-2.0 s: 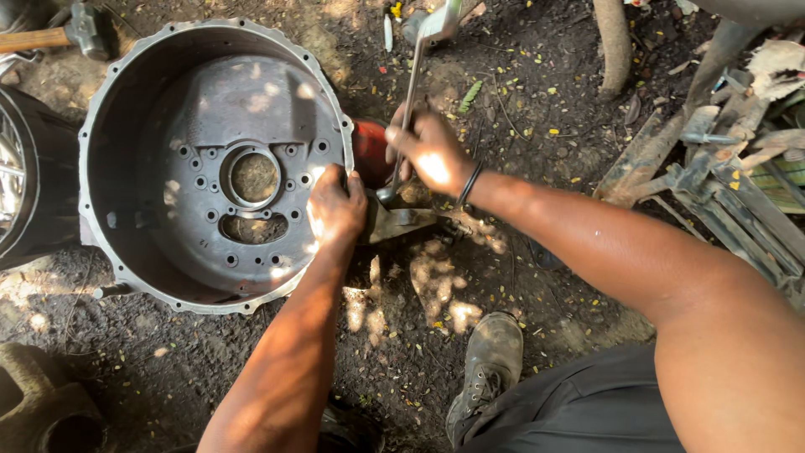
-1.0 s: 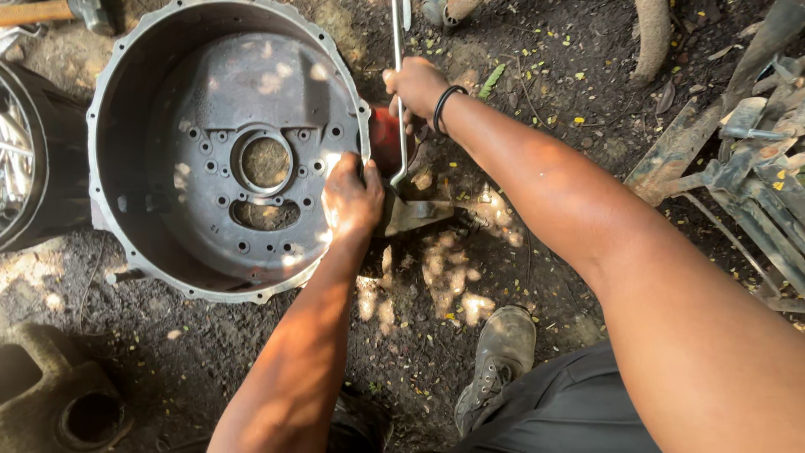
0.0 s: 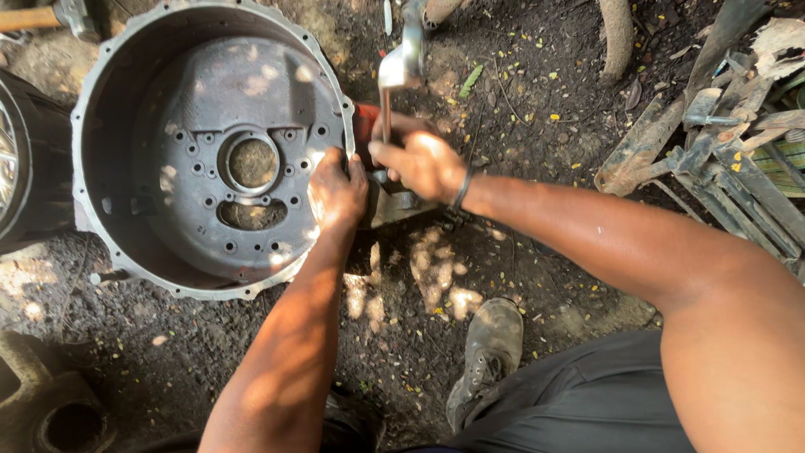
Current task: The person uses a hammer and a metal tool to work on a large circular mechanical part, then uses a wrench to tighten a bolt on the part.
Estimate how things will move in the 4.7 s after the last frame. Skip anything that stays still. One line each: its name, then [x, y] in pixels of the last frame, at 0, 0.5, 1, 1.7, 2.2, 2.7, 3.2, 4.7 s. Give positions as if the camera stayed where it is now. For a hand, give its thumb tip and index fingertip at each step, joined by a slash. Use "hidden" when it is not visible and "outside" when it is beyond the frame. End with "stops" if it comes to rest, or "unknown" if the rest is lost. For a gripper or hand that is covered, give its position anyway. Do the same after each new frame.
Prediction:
long silver offset ring wrench: [386, 116] [391, 103] [392, 100] [393, 73] [398, 61] [404, 56] [392, 56] [386, 34]
left hand: [356, 155]/[343, 165] [359, 156]/[346, 166] [394, 179]/[334, 135] [384, 177]/[348, 160] [382, 170]/[347, 147] [398, 169]/[347, 154] [395, 170]/[345, 156] [387, 153]/[341, 137]
right hand: [376, 143]/[381, 140] [378, 138]/[382, 139] [368, 22]/[364, 21] outside outside/[403, 5] outside/[392, 43] [373, 6]/[379, 52] outside

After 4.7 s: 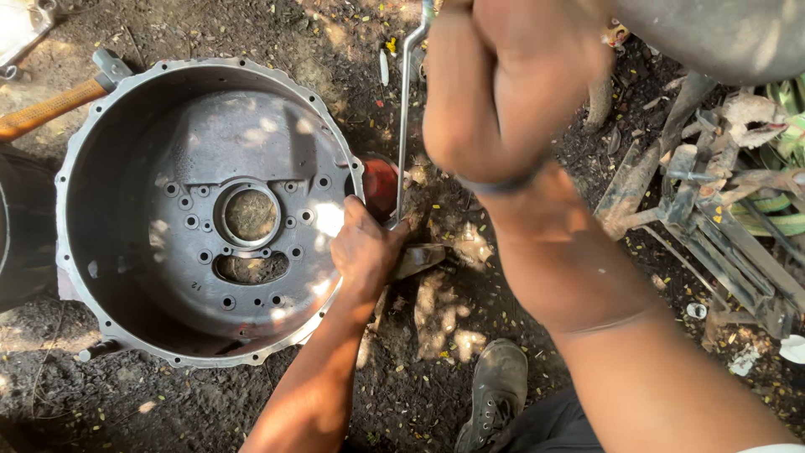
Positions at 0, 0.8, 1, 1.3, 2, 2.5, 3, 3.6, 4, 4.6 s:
long silver offset ring wrench: [404, 116] [403, 150] [412, 135] [411, 136] [409, 138] [423, 139] [408, 141] [407, 143] [409, 124] [409, 131]
left hand: [407, 223]/[361, 209] [412, 225]/[368, 211] [414, 222]/[367, 212] [413, 221]/[370, 211] [420, 234]/[360, 205] [422, 235]/[361, 203] [417, 231]/[365, 209] [414, 232]/[368, 220] [414, 225]/[367, 210] [409, 227]/[367, 214]
right hand: [440, 50]/[432, 73] [322, 37]/[309, 36] [352, 77]/[363, 88] [403, 57]/[430, 21] [427, 93]/[402, 126] [444, 89]/[420, 126] [426, 97]/[404, 134] [415, 41]/[422, 53] outside [402, 15]/[413, 32]

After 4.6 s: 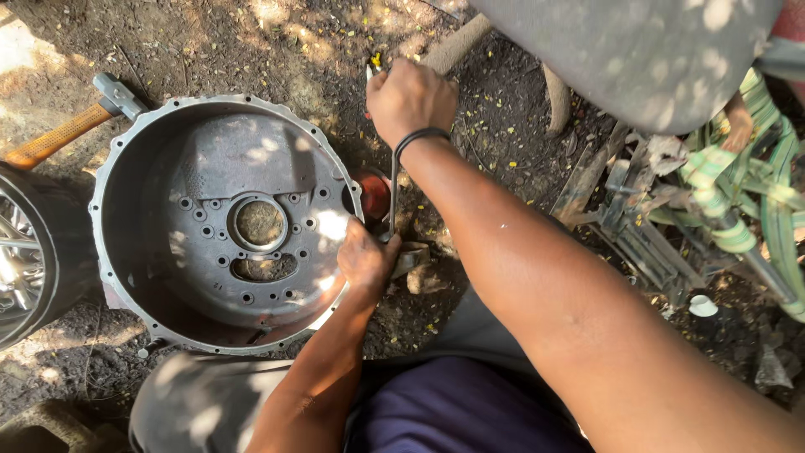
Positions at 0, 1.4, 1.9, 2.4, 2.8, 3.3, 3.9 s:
long silver offset ring wrench: [395, 161] [404, 167] [396, 173] [404, 163] [411, 188] [392, 155] [382, 149]
left hand: [399, 236]/[361, 228] [409, 247]/[364, 244] [405, 256]/[365, 254] [415, 256]/[370, 253] [411, 270]/[368, 264] [400, 240]/[355, 238] [389, 232]/[353, 229]

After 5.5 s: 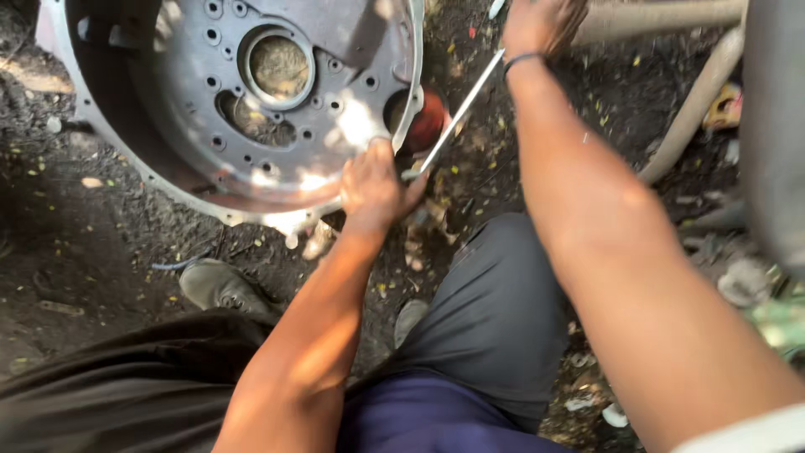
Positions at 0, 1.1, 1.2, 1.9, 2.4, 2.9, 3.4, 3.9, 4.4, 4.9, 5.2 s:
long silver offset ring wrench: [473, 93] [496, 105] [488, 105] [449, 154] [448, 165] [445, 164] [469, 102] [450, 144] [444, 168] [472, 101] [460, 119]
left hand: [422, 173]/[382, 141] [395, 158]/[382, 161] [395, 157]/[383, 160] [397, 155]/[384, 159] [397, 156]/[385, 157] [397, 155]/[387, 152] [397, 154]/[385, 159] [396, 154]/[385, 155] stops
right hand: outside [470, 112]/[471, 116] [461, 121]/[463, 128] [412, 160]/[422, 181] [413, 172]/[417, 188] [414, 181]/[418, 187] [452, 97]/[448, 120] [419, 153]/[425, 166] [418, 186]/[417, 184] [457, 97]/[457, 110] [429, 131]/[429, 146]

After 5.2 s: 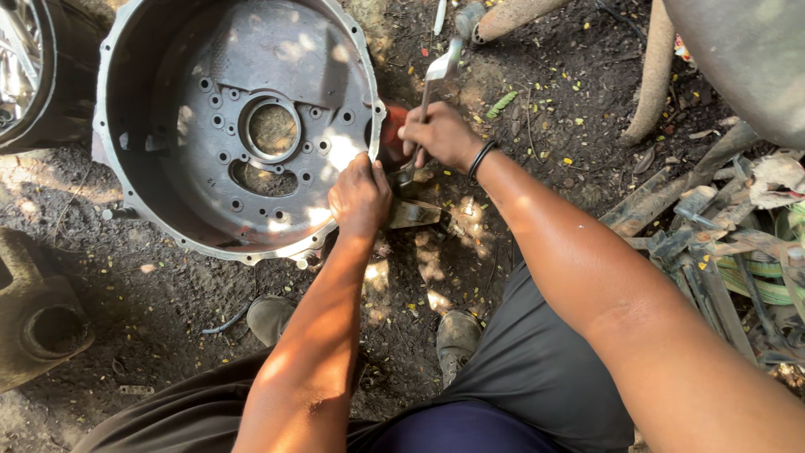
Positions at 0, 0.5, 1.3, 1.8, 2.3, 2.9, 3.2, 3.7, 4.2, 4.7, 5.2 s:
long silver offset ring wrench: [424, 111] [417, 198] [434, 95] [423, 131] [419, 195] [440, 94] [441, 94] [422, 118] [425, 148] [415, 206] [420, 189]
right hand: [401, 130]/[405, 144] [414, 218]/[407, 217] [418, 99]/[422, 113] [400, 148]/[409, 159] [410, 218]/[409, 213] [420, 102]/[418, 115] [427, 101]/[427, 112] [409, 139]/[411, 148] [412, 183]/[410, 184] [413, 218]/[403, 218] [410, 216]/[408, 212]

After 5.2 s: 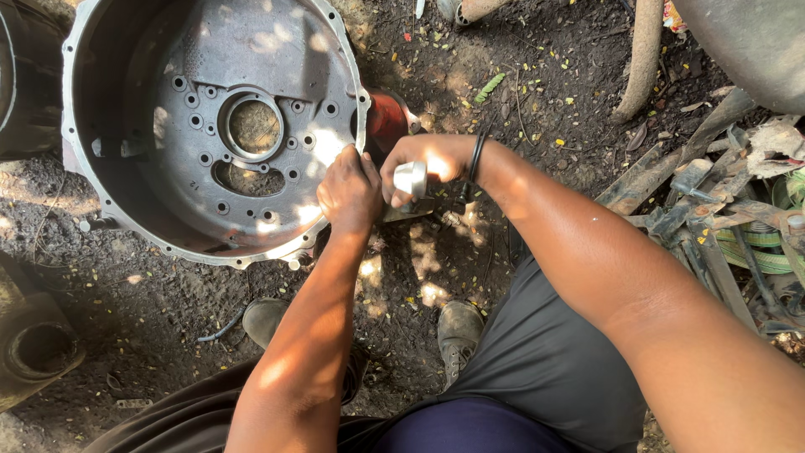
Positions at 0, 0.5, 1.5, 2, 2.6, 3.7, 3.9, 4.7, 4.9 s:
long silver offset ring wrench: [405, 180] [401, 176] [423, 97] [412, 87] [406, 188] [418, 100] [412, 156] [424, 84] [426, 85]
right hand: [396, 207]/[394, 204] [388, 189]/[383, 191] [416, 77]/[415, 96] [395, 90]/[402, 102] [384, 204]/[390, 198] [394, 113]/[400, 130] [387, 173]/[392, 173] [405, 86]/[410, 100] [404, 81]/[407, 103]

